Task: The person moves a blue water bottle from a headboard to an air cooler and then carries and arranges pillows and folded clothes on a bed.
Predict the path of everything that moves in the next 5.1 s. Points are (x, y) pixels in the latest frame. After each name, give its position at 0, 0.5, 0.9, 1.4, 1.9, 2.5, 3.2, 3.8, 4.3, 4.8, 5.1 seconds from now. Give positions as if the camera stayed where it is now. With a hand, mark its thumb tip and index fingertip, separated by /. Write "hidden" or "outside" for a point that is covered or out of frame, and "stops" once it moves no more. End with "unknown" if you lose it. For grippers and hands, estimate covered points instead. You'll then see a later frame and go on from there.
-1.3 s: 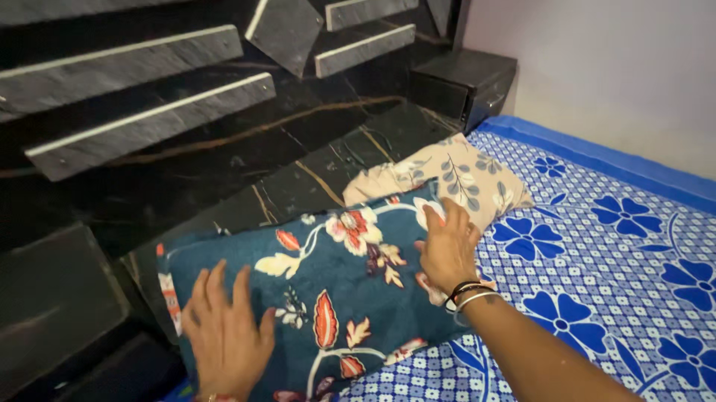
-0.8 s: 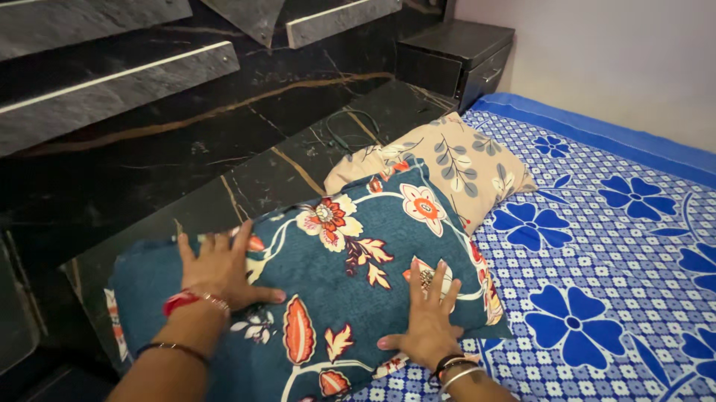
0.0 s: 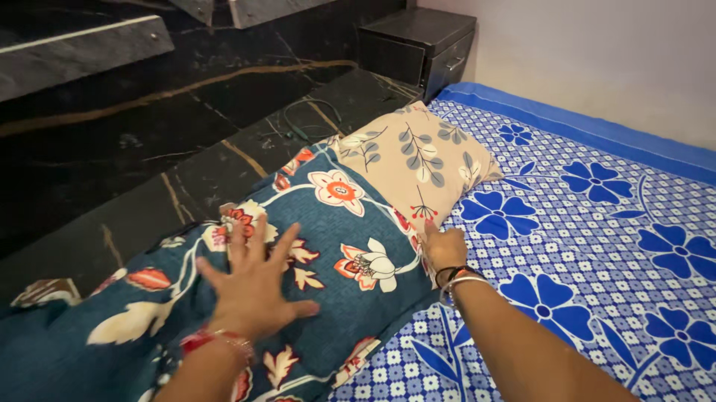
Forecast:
teal floral pillow: (241, 296) (255, 285) (260, 281) (281, 282) (284, 285) (253, 301) (193, 300) (204, 245) stops
beige leaf-print pillow: (416, 162) (418, 168) (422, 168) (518, 245) (578, 326) (600, 326) (600, 326) (626, 339) (715, 365) outside outside
left hand: (313, 316)/(294, 227) (367, 302)/(372, 207) (373, 303)/(371, 209) (374, 292)/(375, 224) (369, 301)/(349, 252) (267, 278)/(229, 209) (226, 260)/(198, 207) (493, 277)/(457, 232) (627, 325)/(556, 257) (597, 344)/(527, 268) (566, 304)/(491, 218)
right hand: (427, 222)/(445, 238) (411, 231)/(421, 253) (409, 222)/(402, 228) (513, 313)/(513, 302) outside (400, 336)/(453, 263) (362, 307)/(364, 230) (574, 297)/(606, 270) (623, 312)/(656, 272) (615, 333)/(663, 283) (589, 293)/(646, 237)

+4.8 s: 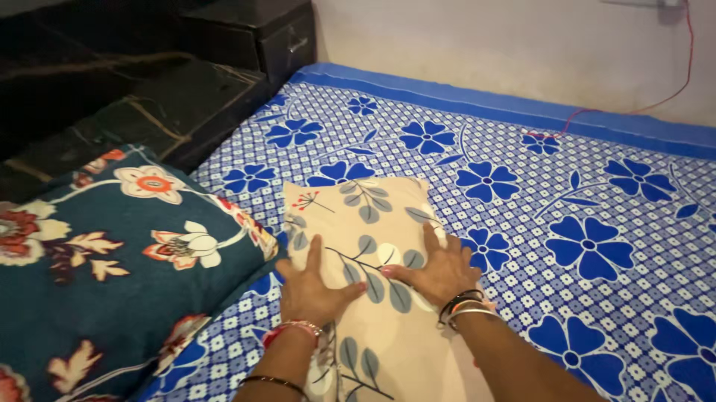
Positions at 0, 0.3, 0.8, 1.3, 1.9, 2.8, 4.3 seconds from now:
beige leaf-print pillow: (380, 301) (261, 293) hidden hidden hidden hidden hidden
left hand: (364, 290)/(312, 235) (291, 263)/(225, 195) outside unknown
right hand: (381, 277)/(429, 223) (313, 248)/(377, 187) outside unknown

